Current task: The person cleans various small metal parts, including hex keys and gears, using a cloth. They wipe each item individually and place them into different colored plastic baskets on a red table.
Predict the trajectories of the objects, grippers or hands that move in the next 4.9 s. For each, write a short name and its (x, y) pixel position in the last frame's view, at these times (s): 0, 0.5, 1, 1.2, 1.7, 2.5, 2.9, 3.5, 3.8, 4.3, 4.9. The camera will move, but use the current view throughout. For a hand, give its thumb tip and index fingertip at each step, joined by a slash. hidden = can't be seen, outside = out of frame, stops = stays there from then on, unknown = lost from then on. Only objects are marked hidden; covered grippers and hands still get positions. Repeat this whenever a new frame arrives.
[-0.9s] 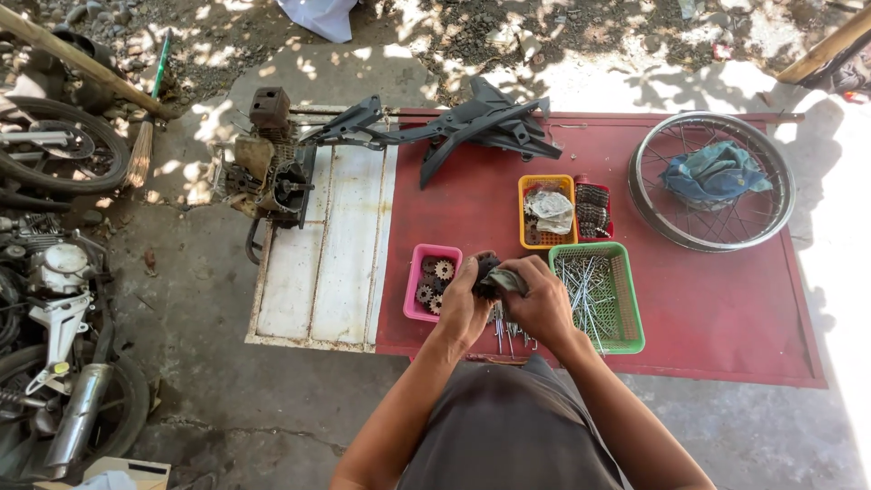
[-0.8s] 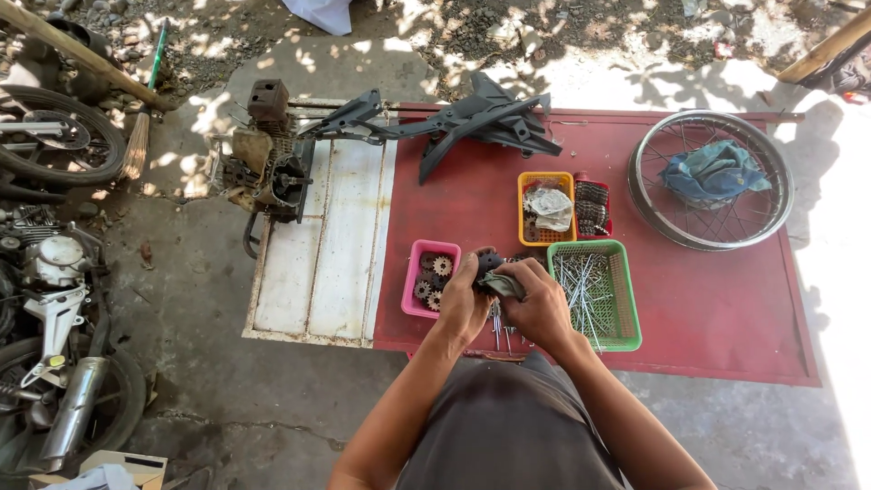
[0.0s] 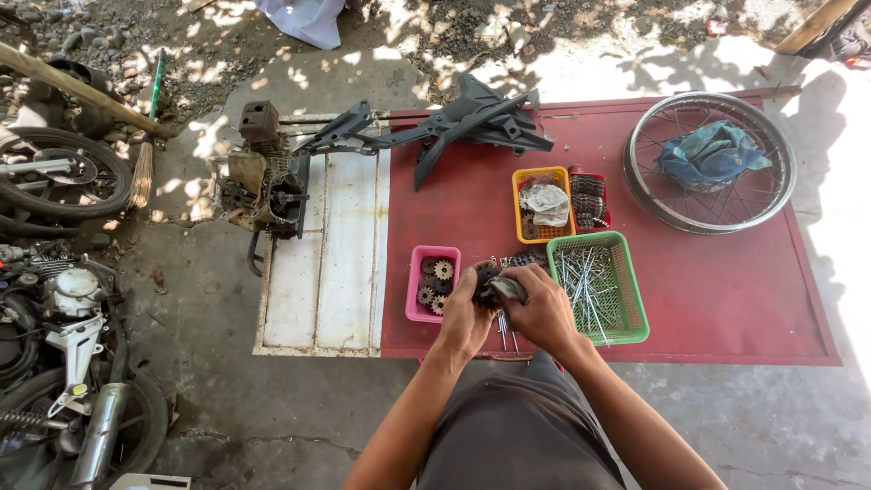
dark metal sprocket gear: (485, 282) (489, 286) (500, 288) (495, 290) (493, 280) (492, 281) (476, 287) (483, 276) (488, 270) (465, 280) (442, 271)
gray-green cloth: (508, 289) (509, 292) (518, 290) (516, 284) (509, 292) (513, 286) (495, 284) (510, 270) (502, 280) (475, 264) (462, 273)
left hand: (469, 269)/(487, 262) (477, 270)/(495, 263) (487, 270)/(505, 266) (484, 271)/(501, 264) (478, 263)/(495, 256) (475, 264)/(493, 257) (459, 266)/(478, 260) (459, 263)/(480, 250) (466, 263)/(488, 251) (446, 257)/(469, 245) (419, 250)/(443, 241)
right hand: (498, 294)/(499, 276) (503, 297)/(500, 282) (508, 296)/(510, 279) (507, 290)/(515, 267) (501, 299)/(499, 276) (498, 285)/(497, 273) (483, 280)/(479, 275) (501, 265)/(500, 257) (491, 277)/(485, 274) (476, 272)/(472, 267) (459, 294)/(458, 279)

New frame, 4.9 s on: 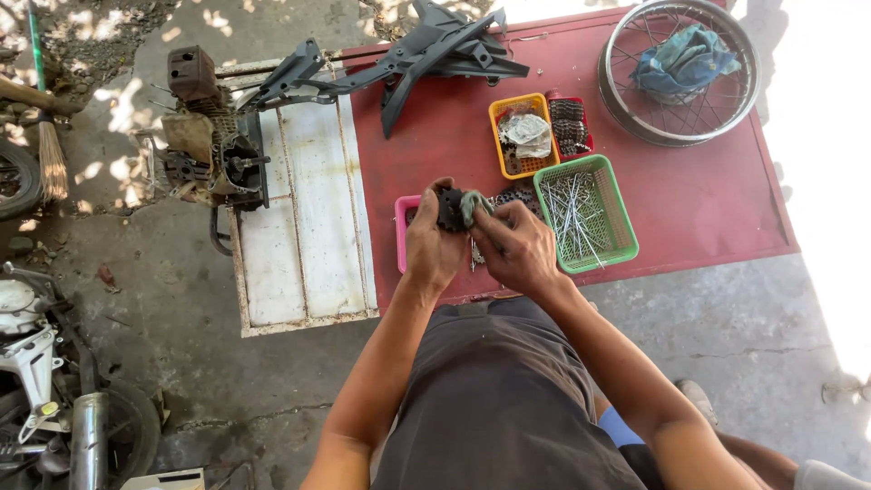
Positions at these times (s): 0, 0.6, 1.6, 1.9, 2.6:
dark metal sprocket gear: (450, 210) (493, 196) (473, 212) (479, 210) (496, 201)
gray-green cloth: (474, 208) (502, 210) (517, 228) (521, 214) (535, 201)
left hand: (424, 191)/(447, 177) (460, 190)/(484, 173) (497, 214)/(491, 195) (495, 207)/(490, 192) (512, 203)/(500, 184)
right hand: (473, 230)/(469, 215) (500, 237)/(489, 214) (517, 196)/(509, 195) (527, 183)/(517, 176) (542, 178)/(526, 169)

